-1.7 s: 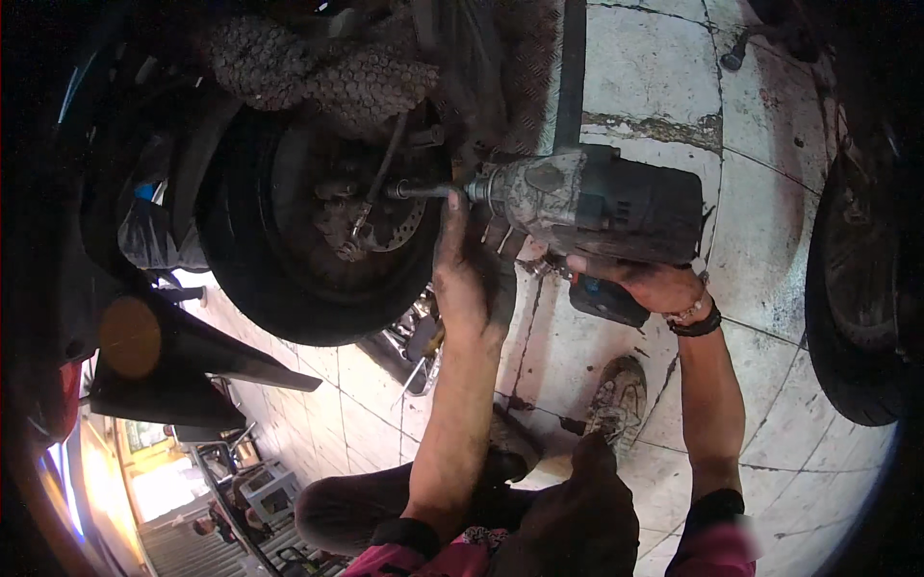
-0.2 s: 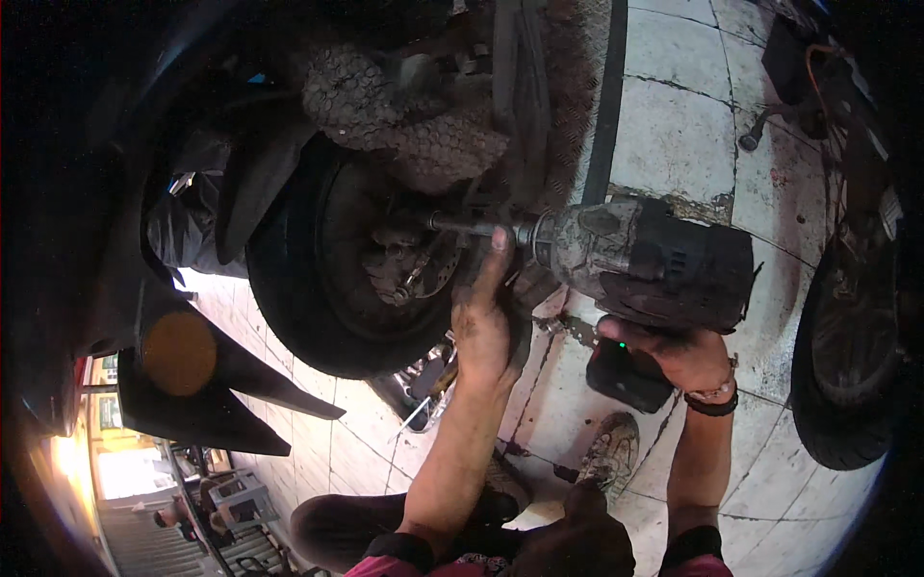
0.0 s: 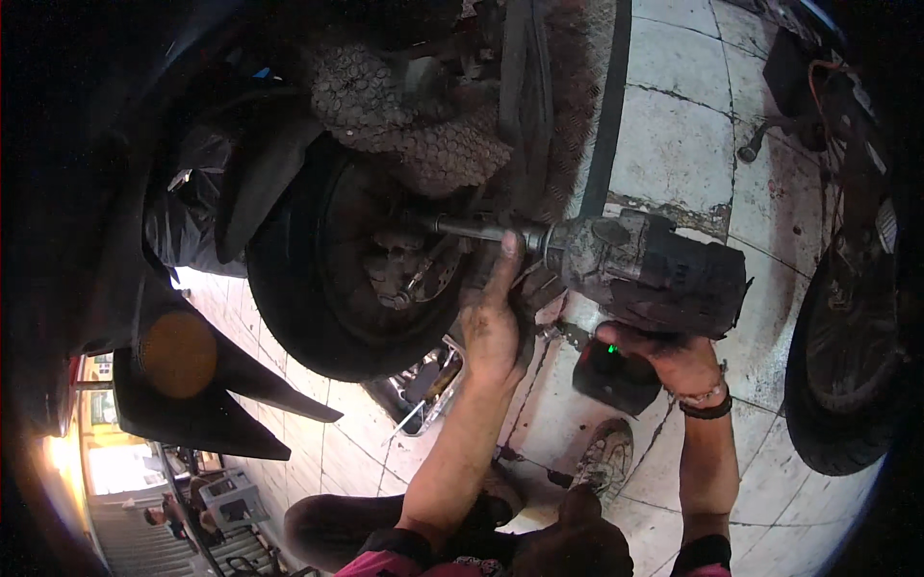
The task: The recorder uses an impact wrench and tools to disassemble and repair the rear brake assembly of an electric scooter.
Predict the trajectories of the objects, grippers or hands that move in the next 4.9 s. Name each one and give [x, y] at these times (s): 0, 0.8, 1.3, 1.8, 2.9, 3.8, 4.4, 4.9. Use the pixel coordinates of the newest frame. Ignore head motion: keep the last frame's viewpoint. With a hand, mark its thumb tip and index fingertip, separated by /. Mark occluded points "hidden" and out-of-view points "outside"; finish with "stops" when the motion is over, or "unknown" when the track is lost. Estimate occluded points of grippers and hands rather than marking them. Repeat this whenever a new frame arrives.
cordless impact wrench: [642, 274] [640, 288] [662, 327] [617, 293] [615, 295] [721, 373] stops
dusty plastic swingarm cover: [525, 108] [525, 108] [525, 108] [525, 108] [525, 108] [551, 175] [524, 200] hidden
left hand: [507, 235]/[527, 223] [497, 243]/[521, 224] [553, 283]/[564, 271] [511, 260]/[526, 248] [514, 263]/[542, 245] [546, 278]/[531, 265] [457, 444]/[454, 423] [407, 384]/[400, 373]
right hand: [607, 339]/[614, 304] [633, 320]/[632, 267] [677, 344]/[671, 297] [615, 328]/[604, 294] [629, 326]/[639, 275] [700, 379]/[723, 362] [511, 254]/[536, 214] [580, 301]/[571, 292]

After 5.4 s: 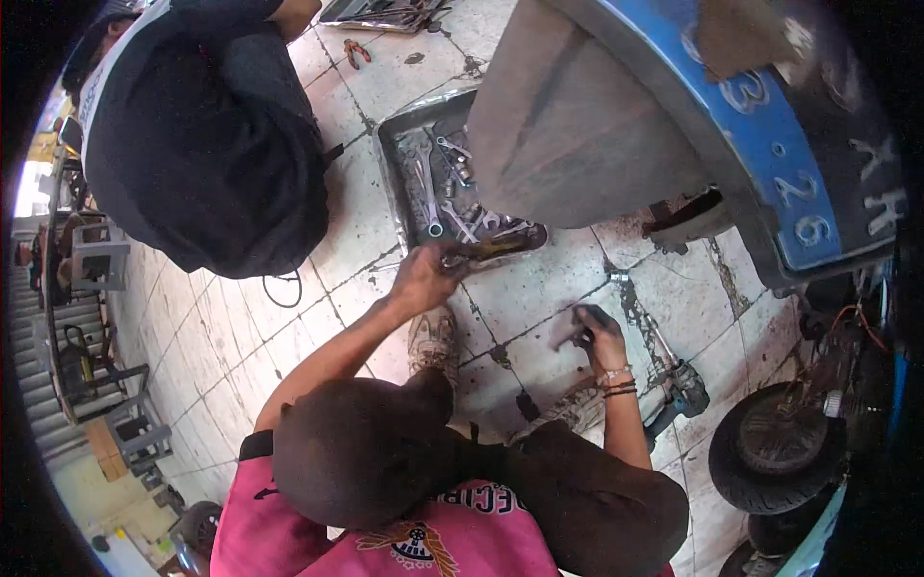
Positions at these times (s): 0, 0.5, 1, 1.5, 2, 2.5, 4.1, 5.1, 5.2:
dusty plastic swingarm cover: hidden hidden hidden hidden hidden hidden [679, 123] [728, 219] [736, 211]
yellow-handled screwdriver: [498, 247] [479, 235] [392, 154] [398, 146] [398, 146] [398, 146] hidden hidden hidden
long metal bolt: [567, 338] [613, 345] [594, 352] [588, 359] [617, 346] hidden [741, 222] hidden hidden
short chrome socket: hidden [466, 134] [466, 134] [454, 151] [440, 174] [422, 204] hidden hidden hidden
left hand: [479, 266]/[471, 247] [465, 243]/[457, 233] [409, 167]/[393, 153] [468, 149]/[466, 139] [457, 151]/[457, 141] [439, 207]/[442, 191] [637, 194]/[610, 168] [678, 304]/[690, 251] [679, 295]/[688, 253]
right hand: [587, 304]/[577, 305] [633, 330]/[639, 325] [609, 333]/[616, 326] [600, 340]/[609, 330] [631, 332]/[643, 324] [581, 314]/[597, 287] [735, 227]/[746, 221] [729, 225]/[729, 221] [730, 227]/[729, 222]

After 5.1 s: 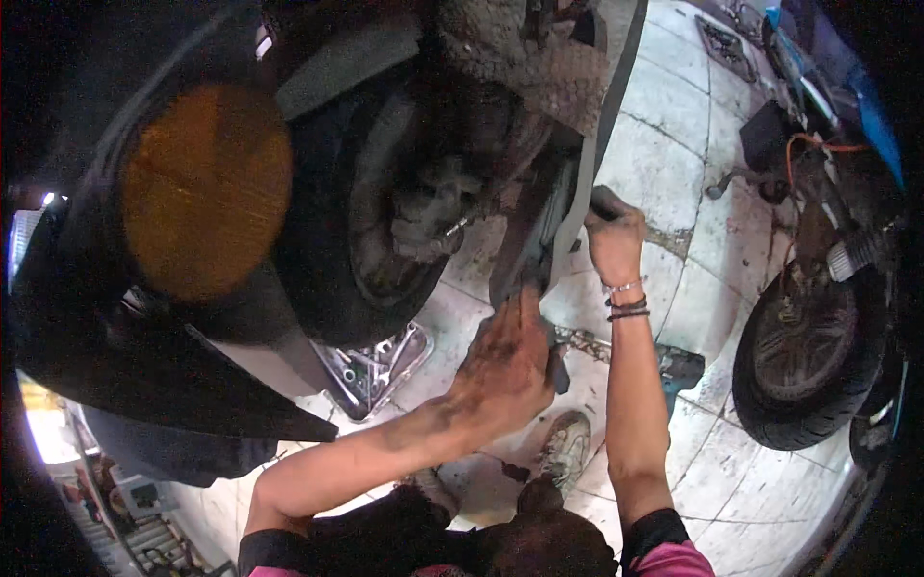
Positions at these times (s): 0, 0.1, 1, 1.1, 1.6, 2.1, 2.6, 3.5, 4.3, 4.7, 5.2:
cordless impact wrench: [680, 371] [680, 371] [680, 371] [680, 371] [680, 371] [680, 371] [680, 371] [680, 371] [680, 371] [680, 371] [660, 369]
dusty plastic swingarm cover: [556, 209] [556, 193] [562, 191] [549, 191] [586, 189] hidden hidden [532, 181] [526, 171] [525, 180] [525, 180]
left hand: [546, 341]/[522, 284] [535, 336]/[523, 286] [538, 297]/[533, 276] [522, 283]/[520, 266] [550, 298]/[548, 275] [526, 291]/[529, 274] [498, 285]/[496, 269] [491, 272]/[480, 263] [474, 268]/[459, 253] [473, 341]/[491, 334] [525, 344]/[536, 342]
right hand: [579, 203]/[579, 197] [582, 204]/[582, 196] [589, 200]/[588, 191] [584, 194]/[584, 184] [599, 192]/[596, 182] [592, 196]/[589, 183] [573, 186]/[571, 175] [562, 185]/[567, 176] [552, 186]/[553, 179] [537, 344]/[542, 331] [664, 401]/[672, 392]

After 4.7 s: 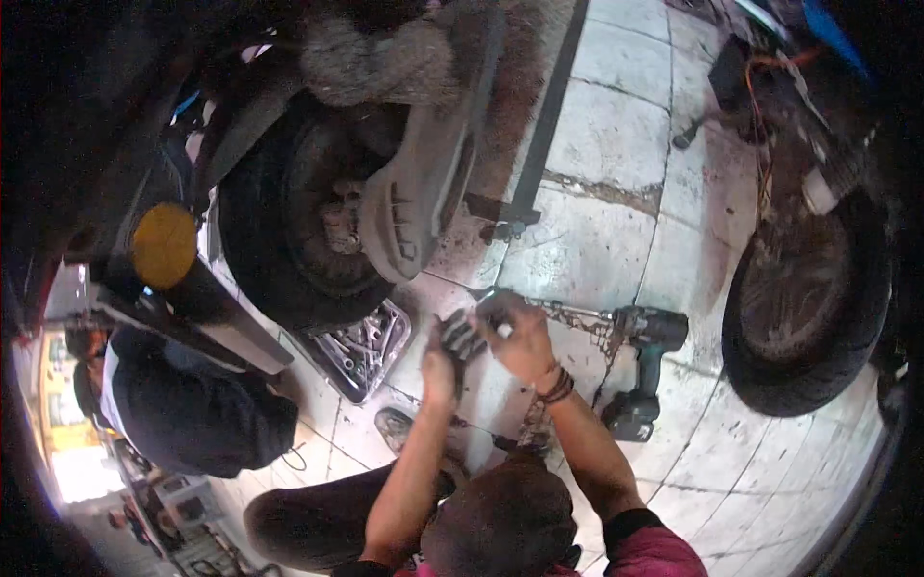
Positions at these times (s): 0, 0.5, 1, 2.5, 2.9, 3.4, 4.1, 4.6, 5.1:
cordless impact wrench: [650, 338] [639, 329] [654, 342] [630, 183] [625, 194] [618, 225] [405, 413] [410, 453] [401, 439]
oval silver logo cap: [520, 334] [520, 334] [520, 334] [520, 334] [520, 334] [520, 334] [520, 334] [524, 314] [463, 203]
left hand: [423, 319]/[444, 311] [484, 317]/[498, 315] [540, 285]/[549, 301] [470, 174]/[482, 178] [471, 176]/[486, 170] [472, 194]/[494, 204] [396, 346]/[404, 351] [446, 398]/[424, 408] [409, 363]/[394, 384]
right hand: [473, 315]/[479, 302] [646, 363]/[656, 352] [625, 380]/[627, 357] [601, 255]/[603, 235] [590, 263]/[595, 240] [578, 272]/[582, 251] [442, 435]/[432, 401] [530, 326]/[536, 311] [476, 225]/[490, 196]

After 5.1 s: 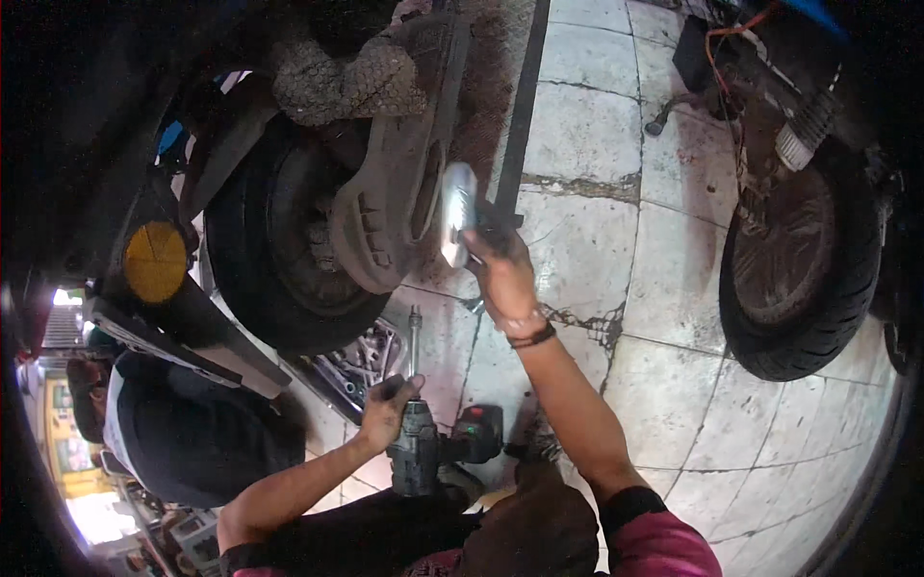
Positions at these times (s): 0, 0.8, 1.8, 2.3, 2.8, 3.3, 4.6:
cordless impact wrench: [416, 450] [419, 447] [420, 455] [409, 454] [418, 454] [412, 452] [438, 471]
oval silver logo cap: [458, 213] [442, 189] [433, 190] [433, 190] [433, 190] [433, 190] hidden
left hand: [418, 376]/[404, 399] [427, 375]/[409, 398] [435, 386]/[419, 404] [403, 380]/[404, 401] [418, 378]/[415, 398] [400, 379]/[399, 399] [420, 420]/[420, 413]
right hand: [472, 234]/[483, 206] [433, 215]/[456, 181] [631, 106]/[624, 98] [588, 144]/[604, 120] [600, 156]/[652, 140] [564, 112]/[561, 97] [465, 424]/[437, 403]

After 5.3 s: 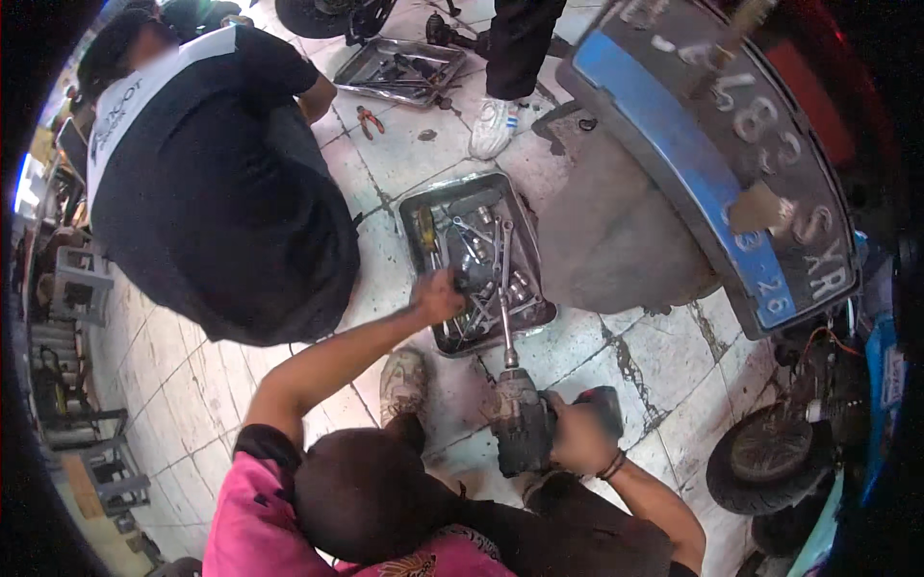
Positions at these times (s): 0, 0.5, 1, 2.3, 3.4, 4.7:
cordless impact wrench: [521, 423] [508, 423] [521, 422] [583, 460] [562, 417] hidden
left hand: [465, 302]/[462, 280] [483, 265]/[478, 253] [455, 239]/[466, 253] [415, 328]/[414, 325] [395, 198]/[419, 198] [76, 366]/[96, 375]
right hand: [546, 440]/[545, 392] [534, 448]/[536, 399] [546, 442]/[548, 397] [591, 470]/[602, 456] [580, 426]/[576, 384] unknown

